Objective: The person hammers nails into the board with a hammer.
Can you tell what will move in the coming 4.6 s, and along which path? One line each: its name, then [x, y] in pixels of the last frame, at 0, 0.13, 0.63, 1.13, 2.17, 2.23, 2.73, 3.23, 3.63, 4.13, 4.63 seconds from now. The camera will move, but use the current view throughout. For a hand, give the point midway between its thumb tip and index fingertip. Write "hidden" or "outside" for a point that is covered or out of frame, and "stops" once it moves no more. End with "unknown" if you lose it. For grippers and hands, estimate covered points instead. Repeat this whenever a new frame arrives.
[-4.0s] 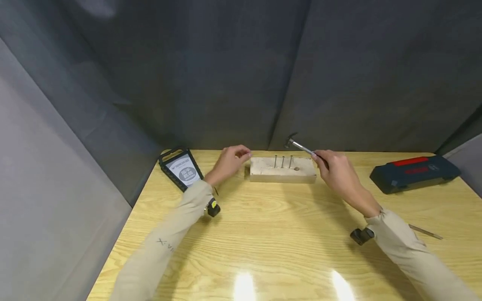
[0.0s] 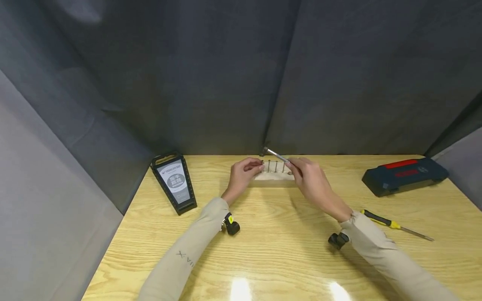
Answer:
small claw hammer: [280, 157] [282, 151] [283, 150] [285, 151] [281, 164] [285, 158] [280, 160] [280, 161] [283, 160] [294, 141] [284, 158]
right hand: [292, 164] [294, 161] [295, 155] [297, 159] [293, 168] [296, 165] [293, 163] [294, 166] [294, 166] [299, 155] [295, 165]

